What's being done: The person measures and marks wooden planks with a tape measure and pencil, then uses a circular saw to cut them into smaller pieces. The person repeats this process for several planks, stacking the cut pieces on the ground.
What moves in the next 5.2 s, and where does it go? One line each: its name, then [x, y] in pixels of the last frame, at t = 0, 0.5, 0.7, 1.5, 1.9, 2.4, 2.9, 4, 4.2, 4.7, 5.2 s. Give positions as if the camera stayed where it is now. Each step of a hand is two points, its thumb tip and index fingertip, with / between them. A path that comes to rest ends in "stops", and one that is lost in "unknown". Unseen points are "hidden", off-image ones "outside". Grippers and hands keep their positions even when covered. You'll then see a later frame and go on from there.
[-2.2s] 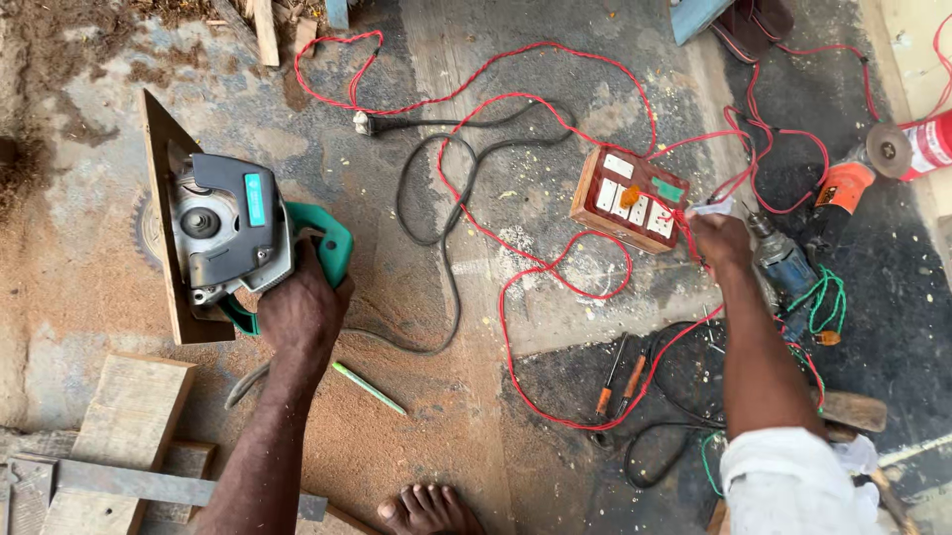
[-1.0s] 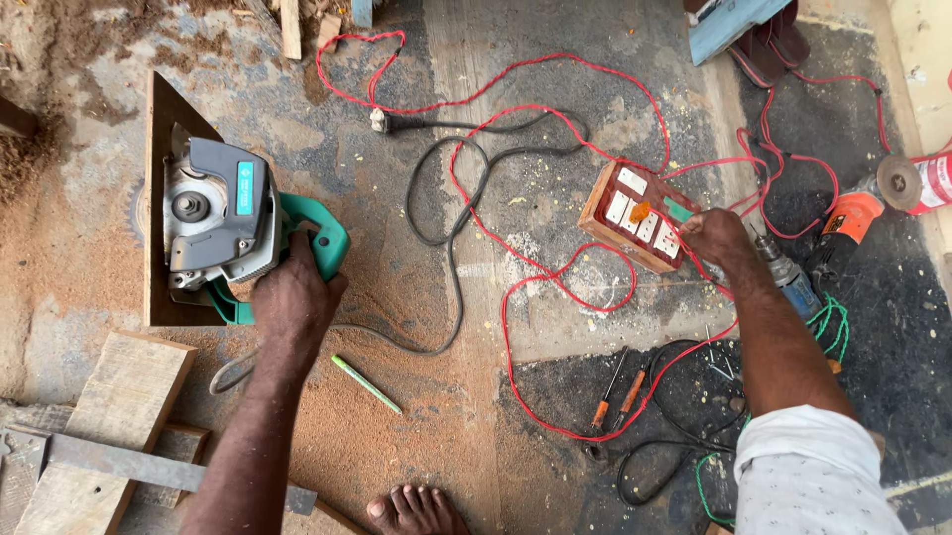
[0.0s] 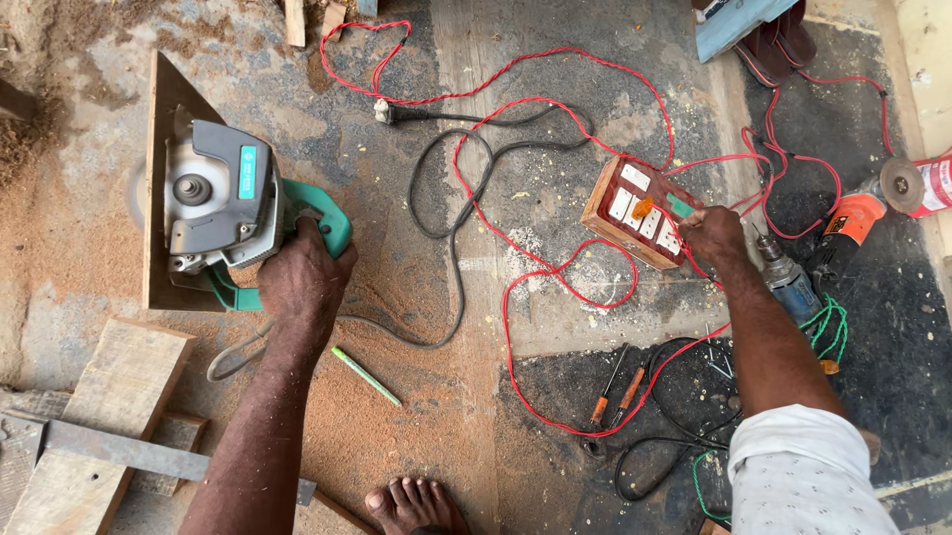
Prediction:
green circular saw: [235, 202] [257, 173] [258, 165] [324, 116] [336, 201] [255, 335] [242, 329] [147, 315] [123, 301] [106, 226] [297, 113]
metal try square: [119, 450] [119, 450] [119, 450] [152, 418] [157, 414] [144, 418] [141, 418] [124, 416] [114, 413] [124, 414] outside
left hand: [356, 246]/[315, 229] [354, 233]/[324, 212] [351, 217]/[329, 206] [77, 397]/[9, 377] [56, 397]/[23, 371] [48, 398]/[12, 371] [50, 396]/[19, 369] [59, 393]/[27, 366] [60, 395]/[38, 365] [56, 395]/[32, 371] outside
right hand: [676, 225]/[681, 224] [578, 200]/[564, 198] [386, 182]/[350, 194] [389, 241]/[384, 227] [366, 317]/[357, 279] [243, 365]/[225, 302] [224, 365]/[209, 301] [103, 345]/[92, 281] [66, 328]/[62, 266] [64, 192]/[88, 178] [332, 94]/[318, 104]

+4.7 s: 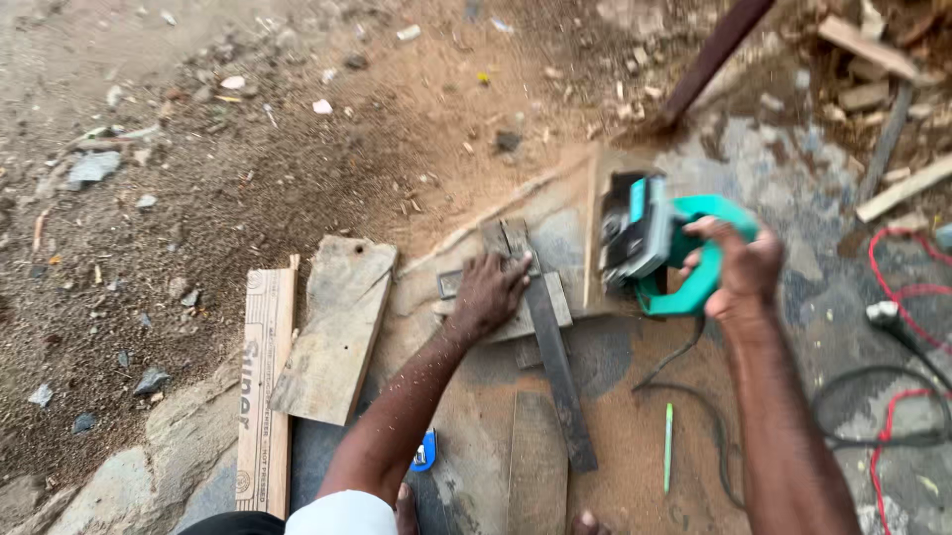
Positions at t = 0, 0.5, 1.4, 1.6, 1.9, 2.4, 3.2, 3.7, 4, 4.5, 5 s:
green circular saw: [654, 241] [789, 272] [809, 274] stops
metal try square: [546, 327] [458, 365] [421, 470] [390, 443] stops
short wooden plank with a broken pointed end: [509, 309] [509, 309] [509, 309] [509, 309] [509, 309] [509, 309] [509, 309] [509, 309] [509, 309] [491, 273] [538, 296]
small square wooden block: hidden [585, 291] [608, 271] [565, 314] [563, 323] [551, 321] [235, 397] [245, 459] stops
left hand: [525, 280]/[525, 258] [434, 319]/[415, 289] [385, 400]/[382, 392] [515, 339]/[518, 307] [523, 304]/[538, 273] [537, 368]/[528, 283] [215, 388]/[216, 381] [206, 428]/[209, 416] [425, 389]/[401, 335] [436, 278]/[477, 286] [504, 342]/[515, 292]
right hand: [701, 226]/[706, 225] [851, 293]/[829, 288] [600, 318]/[623, 244] [563, 358]/[605, 285] [586, 364]/[603, 309] [586, 350]/[585, 335] [538, 407]/[542, 406] [502, 464]/[508, 448] [509, 525]/[509, 498] [621, 400]/[617, 398] [667, 442]/[679, 444]

